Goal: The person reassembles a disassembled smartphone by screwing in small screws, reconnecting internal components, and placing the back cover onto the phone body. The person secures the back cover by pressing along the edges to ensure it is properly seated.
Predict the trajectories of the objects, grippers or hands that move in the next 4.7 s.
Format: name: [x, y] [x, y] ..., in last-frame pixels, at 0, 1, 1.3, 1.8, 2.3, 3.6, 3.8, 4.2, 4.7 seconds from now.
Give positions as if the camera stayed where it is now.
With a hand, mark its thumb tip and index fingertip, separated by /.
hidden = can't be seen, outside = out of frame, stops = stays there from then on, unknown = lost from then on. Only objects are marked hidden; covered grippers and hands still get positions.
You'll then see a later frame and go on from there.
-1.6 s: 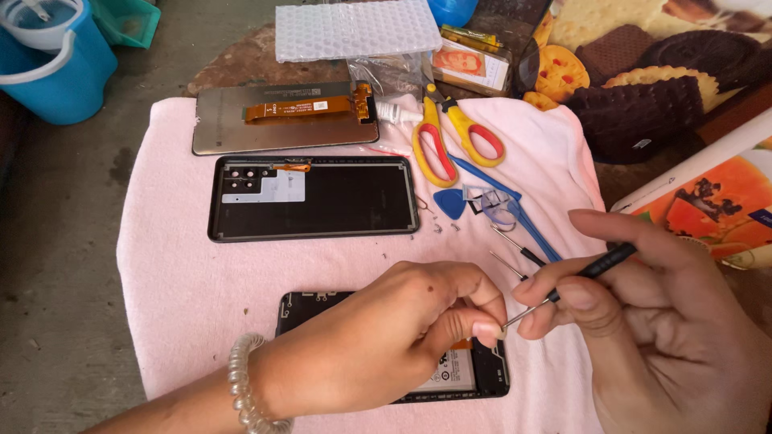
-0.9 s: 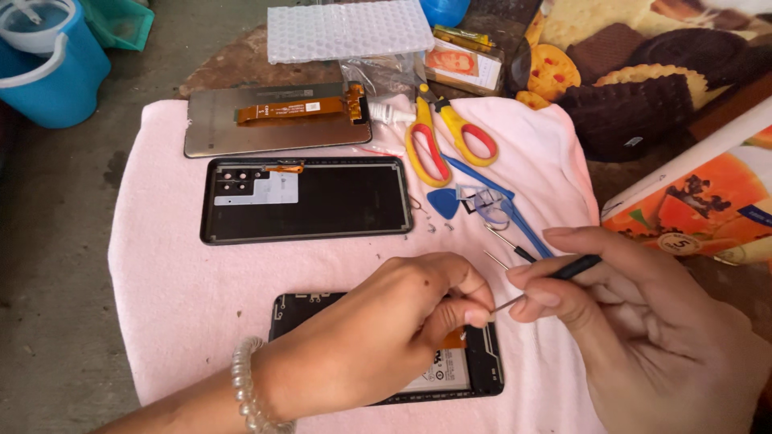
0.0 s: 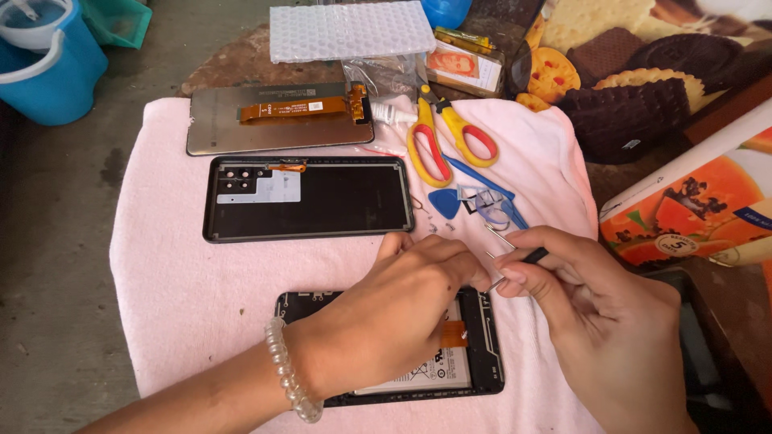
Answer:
left hand: [446, 338]/[481, 290] [459, 293]/[477, 292] [495, 324]/[481, 296] [496, 300]/[496, 278] [481, 410]/[479, 266] [478, 407]/[476, 265] [479, 407]/[478, 264] [476, 410]/[475, 244] [487, 404]/[469, 235]
right hand: [519, 270]/[521, 239] [491, 277]/[521, 269] [487, 274]/[519, 272] [523, 275]/[516, 251] [516, 265]/[520, 220] [517, 269]/[519, 252] [510, 272]/[515, 258] [509, 275]/[524, 261] [506, 272]/[513, 257]

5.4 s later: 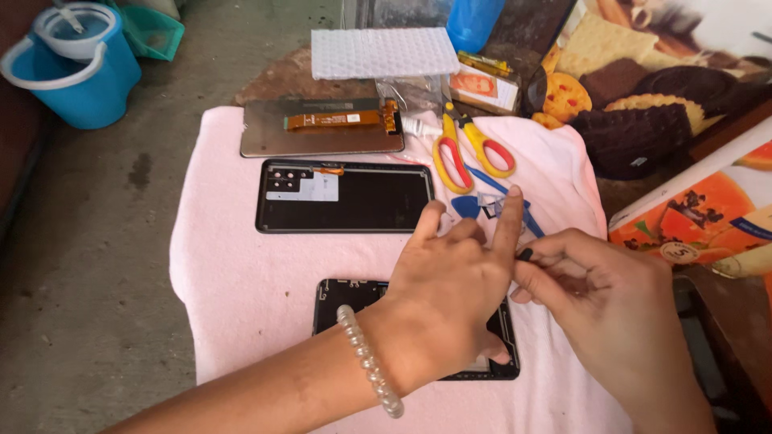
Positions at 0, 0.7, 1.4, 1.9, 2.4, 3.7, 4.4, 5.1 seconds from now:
small black precision screwdriver: [519, 262] [526, 271] [584, 240] [580, 245] [560, 256] [545, 261] [538, 265] [536, 273]
tiny screw: hidden hidden [479, 209] [447, 221] [458, 255] [478, 269] [473, 270] [492, 287]
left hand: [492, 363]/[499, 199] [441, 224]/[441, 223] [459, 217]/[469, 215] [432, 227]/[430, 205] [444, 255]/[455, 239] [466, 264]/[469, 249] [462, 266]/[471, 245] [444, 297]/[483, 239]
right hand: [522, 269]/[526, 254] [519, 272]/[530, 265] [600, 232]/[604, 222] [597, 238]/[602, 224] [578, 250]/[575, 239] [571, 252]/[563, 242] [553, 265]/[550, 250] [551, 272]/[544, 261]

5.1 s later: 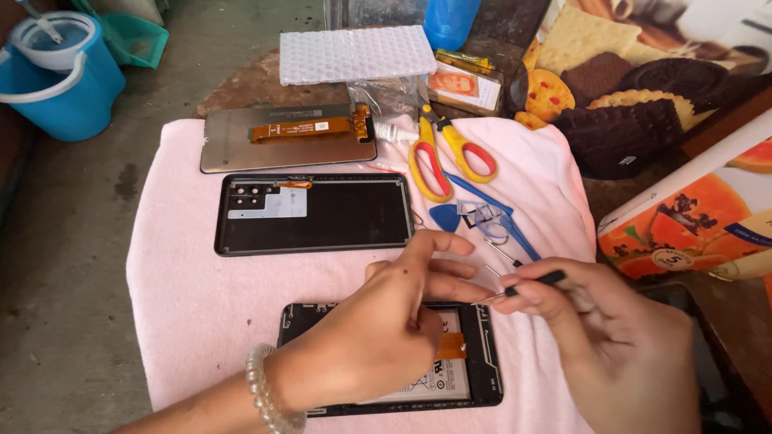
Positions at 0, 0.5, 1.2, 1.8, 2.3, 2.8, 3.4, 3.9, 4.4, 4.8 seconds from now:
small black precision screwdriver: [521, 288] [509, 291] [502, 294] [505, 291] [502, 289] [502, 294] [501, 290] [504, 291] [515, 280] [530, 264]
left hand: [422, 319]/[462, 255] [427, 330]/[459, 256] [423, 331]/[457, 256] [425, 325]/[472, 284] [489, 306]/[496, 285] [493, 318]/[494, 296] [444, 272]/[489, 251] [386, 247]/[411, 245] [415, 253]/[420, 236] [452, 295]/[462, 281]
right hand: [536, 287]/[529, 275] [518, 288]/[514, 276] [515, 294]/[506, 282] [497, 295]/[518, 283] [494, 284]/[521, 294] [496, 283]/[535, 289] [494, 297]/[514, 285] [485, 289]/[543, 300] [535, 262]/[546, 257] [552, 249]/[546, 239]

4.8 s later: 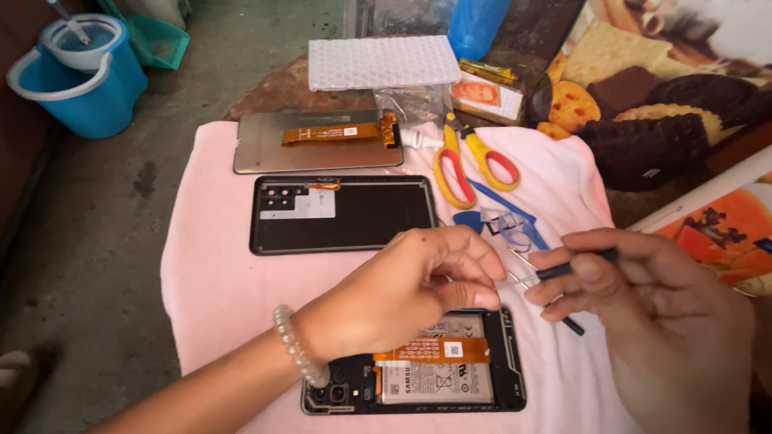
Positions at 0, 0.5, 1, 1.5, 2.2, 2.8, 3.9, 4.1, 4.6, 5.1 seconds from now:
small black precision screwdriver: [558, 270] [580, 277] [577, 282] [575, 298] [561, 313] [549, 320] [548, 320] [533, 304] [539, 315] [537, 307]
tiny screw: [496, 291] [510, 299] [506, 297] [513, 303] [519, 333] [517, 337] hidden hidden hidden hidden
left hand: [480, 299]/[490, 285] [500, 292]/[509, 288] [495, 292]/[506, 285] [502, 301]/[514, 289] [461, 350]/[520, 288] [465, 352]/[518, 252] [527, 345]/[518, 327] [519, 333]/[522, 322] [473, 336]/[508, 322] [512, 335]/[515, 332]
right hand: [583, 256]/[575, 246] [613, 258]/[603, 243] [609, 266]/[606, 245] [599, 291]/[589, 278] [576, 307]/[570, 284] [565, 314]/[558, 291] [509, 309]/[553, 345] [526, 324]/[544, 275] [532, 321]/[553, 317] [528, 319]/[555, 306]

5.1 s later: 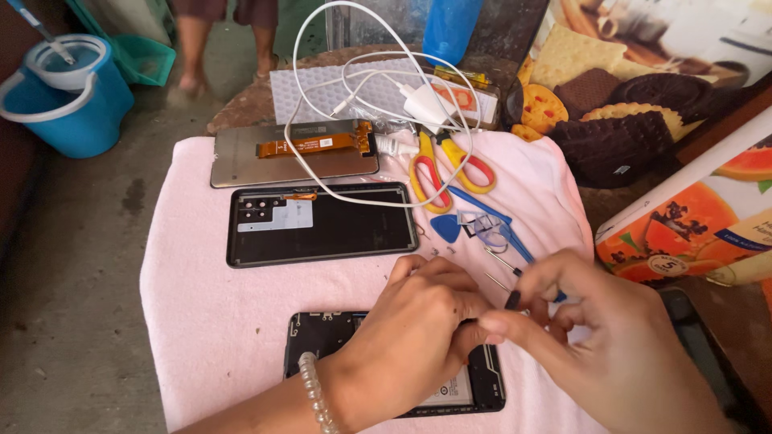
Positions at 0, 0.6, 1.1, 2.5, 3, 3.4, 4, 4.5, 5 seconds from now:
small black precision screwdriver: [508, 309] [513, 323] [522, 336] [542, 282] [538, 286] [532, 304] [522, 388] [513, 394] [514, 392]
tiny screw: hidden hidden hidden [477, 288] [476, 294] [481, 314] [491, 401] hidden hidden
left hand: [485, 338]/[487, 335] [429, 327]/[478, 311] [384, 292]/[435, 246] [465, 283]/[471, 285] [465, 290]/[470, 291] [453, 313]/[466, 312] [448, 421]/[485, 403] [446, 427]/[486, 403] [429, 418]/[476, 393]
right hand: [500, 321]/[525, 307] [534, 322]/[528, 305] [521, 325]/[576, 341] [576, 274]/[579, 261] [569, 280]/[570, 266] [556, 313]/[555, 292] [535, 384]/[540, 367] [528, 393]/[526, 375] [503, 396]/[534, 388]

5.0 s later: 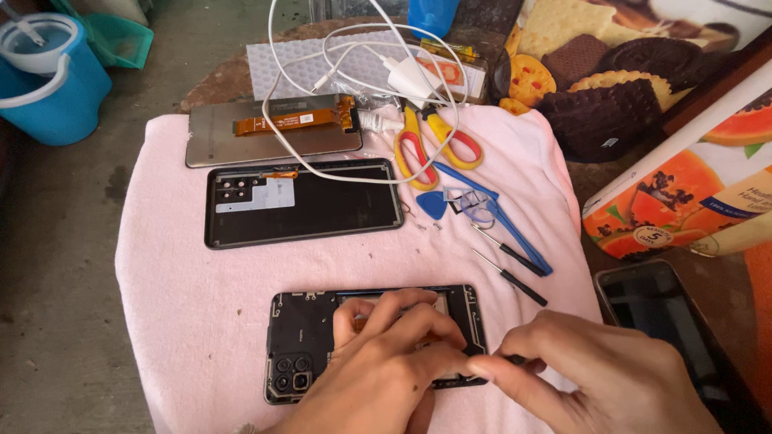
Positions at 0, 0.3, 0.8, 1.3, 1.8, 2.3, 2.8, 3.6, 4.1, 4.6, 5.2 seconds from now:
small black precision screwdriver: [504, 364] [508, 375] [488, 368] [505, 385] [491, 360] [496, 374] [494, 379] [463, 266] [516, 294] [517, 359] [506, 363]
left hand: [419, 392]/[466, 366] [434, 384]/[457, 362] [442, 380]/[473, 380] [435, 367]/[468, 371] [460, 383]/[479, 361] [450, 389]/[474, 349] [460, 433]/[464, 321] [474, 307]/[445, 273] [486, 324]/[478, 313] [457, 400]/[457, 299] [453, 396]/[454, 309]
right hand: [493, 368]/[524, 359] [480, 364]/[549, 382] [507, 385]/[494, 347] [481, 367]/[551, 379] [501, 385]/[489, 334] [507, 389]/[520, 370] [486, 398]/[519, 383] [508, 285]/[515, 280] [532, 295]/[523, 263] [524, 350]/[515, 320] [511, 350]/[504, 319]

